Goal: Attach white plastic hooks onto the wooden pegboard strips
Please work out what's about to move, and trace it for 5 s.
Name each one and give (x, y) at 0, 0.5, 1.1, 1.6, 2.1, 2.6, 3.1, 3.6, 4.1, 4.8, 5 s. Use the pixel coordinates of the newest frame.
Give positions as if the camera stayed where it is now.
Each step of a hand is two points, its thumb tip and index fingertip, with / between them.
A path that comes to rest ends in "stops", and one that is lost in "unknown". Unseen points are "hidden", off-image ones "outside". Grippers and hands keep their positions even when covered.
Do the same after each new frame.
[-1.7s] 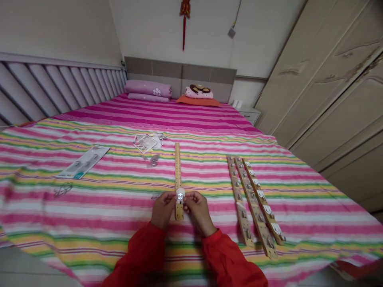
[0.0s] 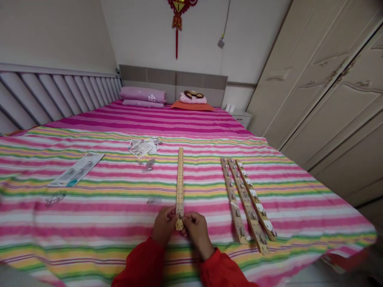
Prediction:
translucent adhesive hook: (152, 201) (152, 201) (152, 201) (152, 201) (155, 201) (158, 201) (176, 204) (180, 192) stops
left hand: (177, 214)/(178, 206) (179, 205)/(173, 209) (182, 204)/(174, 209) (179, 202)/(174, 208) (160, 203)/(158, 202) (153, 198)/(155, 196) (171, 196)/(177, 195) (178, 192)/(177, 187) (178, 195)/(177, 192) (178, 193)/(176, 187) (179, 196)/(178, 193)
right hand: (181, 215)/(183, 219) (182, 217)/(186, 216) (183, 218)/(181, 212) (183, 219)/(180, 212) (182, 219)/(180, 210) (184, 207)/(182, 207) (179, 200)/(181, 201) (185, 196)/(186, 192) (183, 199)/(185, 197) (184, 197)/(186, 194) (186, 194)/(187, 190)

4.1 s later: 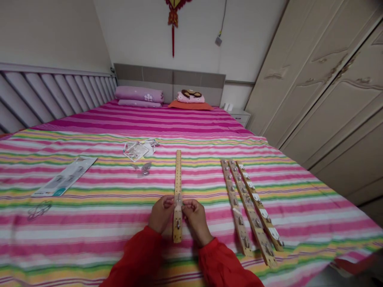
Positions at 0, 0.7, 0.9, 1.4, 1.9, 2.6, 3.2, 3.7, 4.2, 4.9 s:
right hand: (182, 206)/(184, 204) (182, 204)/(184, 201) (184, 201)/(186, 196) (183, 198)/(182, 187) (182, 198)/(183, 197) (181, 200)/(181, 200) (182, 200)/(182, 200) (180, 197)/(183, 199) (179, 195)/(184, 200) unknown

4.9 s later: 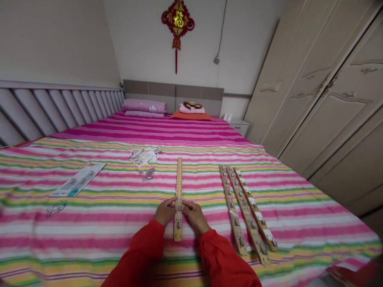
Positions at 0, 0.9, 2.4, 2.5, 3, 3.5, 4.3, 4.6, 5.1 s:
translucent adhesive hook: (178, 205) (181, 216) stops
translucent adhesive hook: (147, 179) (146, 177) (153, 187) (158, 193) (176, 196) (182, 196) (180, 198) (180, 199) (180, 201)
left hand: (179, 208)/(178, 198) (150, 178)/(150, 178) (150, 186)/(148, 185) (154, 191)/(152, 189) (174, 207)/(174, 201) (178, 198)/(177, 195) (180, 199)/(177, 200) stops

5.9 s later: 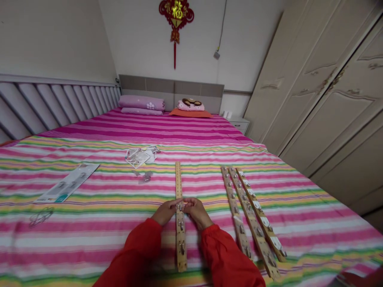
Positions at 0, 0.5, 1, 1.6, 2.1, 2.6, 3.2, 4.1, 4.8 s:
translucent adhesive hook: (180, 206) (180, 209) (180, 217) stops
translucent adhesive hook: (137, 174) (137, 174) (137, 174) (135, 174) (134, 171) (168, 201) (180, 216) (180, 217) (181, 195)
left hand: (180, 207)/(184, 201) (179, 207)/(179, 199) (182, 212)/(183, 212) (137, 176)/(135, 178) (136, 173)/(134, 178) (167, 210)/(164, 207) (176, 221)/(177, 219) (178, 222)/(178, 218) (181, 193)/(179, 192)
right hand: (182, 208)/(184, 201) (183, 209)/(183, 200) (181, 214)/(178, 212) (185, 205)/(184, 210) (186, 204)/(185, 210) (189, 205)/(187, 207) (185, 219)/(182, 212) (185, 218)/(178, 215) (185, 196)/(185, 197)

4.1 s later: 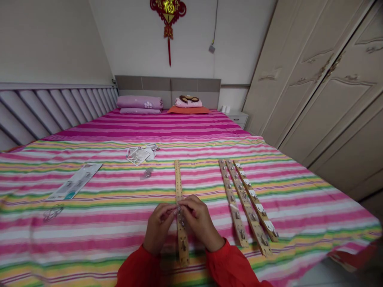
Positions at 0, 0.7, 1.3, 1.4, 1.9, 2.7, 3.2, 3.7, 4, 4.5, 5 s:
translucent adhesive hook: (178, 206) (180, 187) (179, 187) (179, 188) (180, 191) (179, 191) (179, 191) (179, 198) stops
left hand: (177, 211)/(178, 208) (179, 185)/(178, 185) (179, 187)/(177, 188) (179, 187)/(177, 189) (178, 189)/(176, 189) (177, 191)/(180, 185) (179, 193)/(179, 184) (182, 199)/(183, 197) (160, 182)/(160, 181) (150, 171)/(149, 171) (151, 174)/(150, 173)
right hand: (183, 206)/(176, 203) (183, 188)/(183, 189) (182, 191)/(184, 189) (183, 191)/(184, 190) (182, 191)/(183, 190) (182, 192)/(177, 185) (181, 192)/(179, 184) (180, 196)/(176, 197) (183, 193)/(179, 195) (185, 191)/(182, 195) (186, 191)/(183, 196)

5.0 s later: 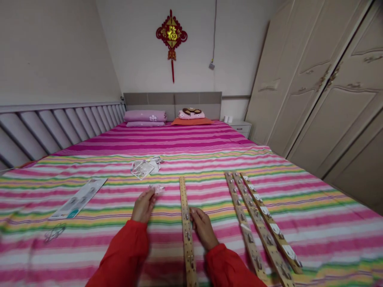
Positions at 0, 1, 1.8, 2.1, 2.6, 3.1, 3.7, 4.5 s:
translucent adhesive hook: (158, 190) (191, 207) (186, 198) (185, 200) (184, 201) stops
left hand: (155, 189)/(154, 189) (191, 207)/(188, 206) (184, 197)/(182, 198) (184, 198)/(182, 199) (183, 199)/(182, 199) (183, 200)/(184, 196) (185, 202)/(186, 196) (187, 204)/(189, 203)
right hand: (192, 209)/(189, 214) (196, 209)/(196, 212) (188, 199)/(191, 204) (188, 200)/(190, 204) (187, 201)/(190, 205) (187, 201)/(185, 195) (186, 202)/(181, 197) (187, 202)/(186, 211)

